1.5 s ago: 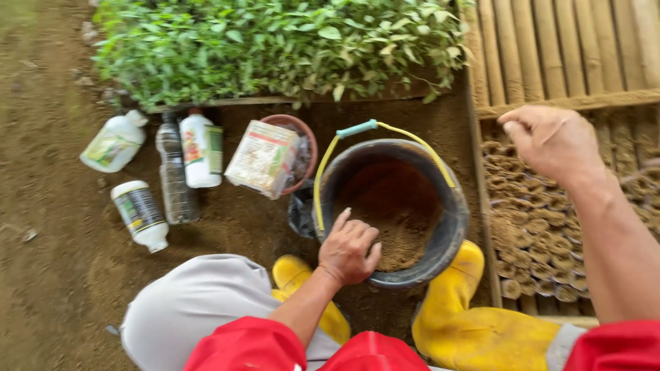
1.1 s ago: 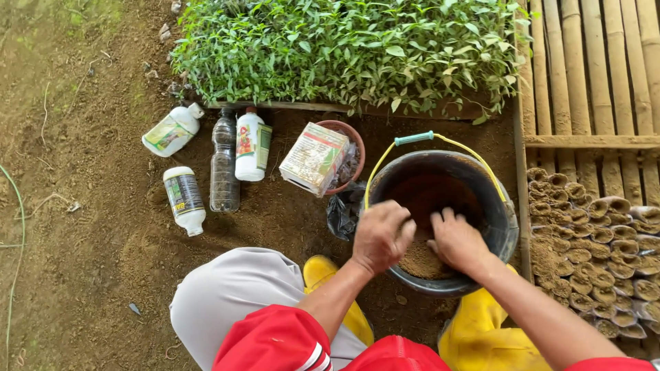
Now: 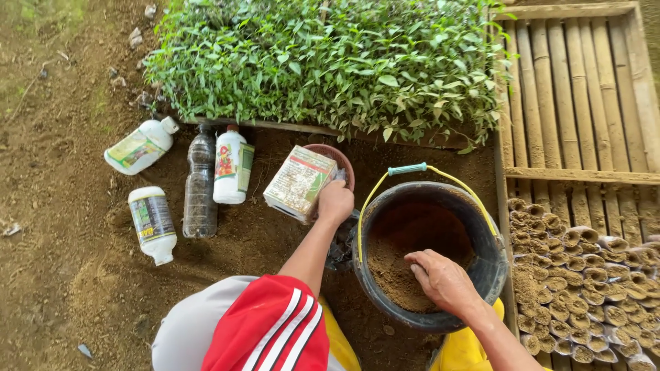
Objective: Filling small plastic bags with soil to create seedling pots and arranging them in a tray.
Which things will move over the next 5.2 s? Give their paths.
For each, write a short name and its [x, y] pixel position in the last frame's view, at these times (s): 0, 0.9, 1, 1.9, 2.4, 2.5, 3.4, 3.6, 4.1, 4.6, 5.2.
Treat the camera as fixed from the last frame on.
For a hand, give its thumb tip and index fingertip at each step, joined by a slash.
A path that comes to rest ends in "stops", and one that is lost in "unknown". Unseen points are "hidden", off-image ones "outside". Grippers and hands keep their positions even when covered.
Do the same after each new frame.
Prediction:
small clear plastic seedling bag: hidden [419, 237] [420, 234] [399, 232] [400, 246] [403, 249] [406, 246] [406, 251] [408, 244] [399, 252] [402, 254]
left hand: [343, 194]/[348, 195] [387, 226]/[392, 222] [396, 237]/[398, 233] [402, 254]/[404, 233] [397, 266]/[399, 250] [399, 269]/[402, 253] [396, 267]/[400, 255] [401, 270]/[405, 258] [408, 262]/[400, 226] [418, 273]/[418, 251] [411, 271]/[417, 256]
right hand: [415, 268]/[409, 260] [430, 228]/[425, 238] [431, 226]/[426, 234] [411, 260]/[427, 245] [424, 236]/[423, 241] [443, 219]/[434, 231] [419, 263]/[410, 232] [405, 266]/[396, 246] [397, 261]/[401, 242] [417, 265]/[404, 245] [441, 257]/[403, 255]

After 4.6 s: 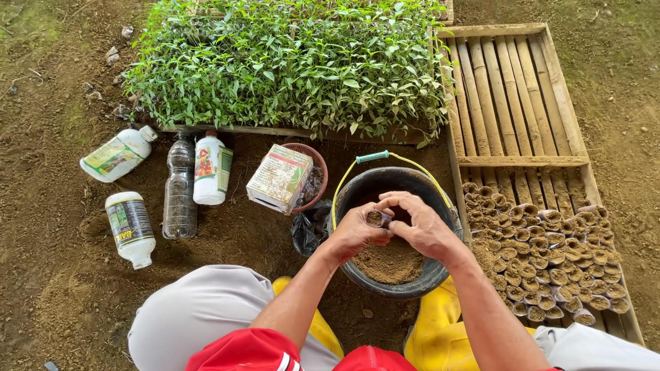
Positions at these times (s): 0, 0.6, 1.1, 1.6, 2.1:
right hand: [392, 226]/[380, 210] [411, 217]/[380, 220] [412, 220]/[387, 225] [386, 247]/[394, 229] [404, 211]/[400, 220]

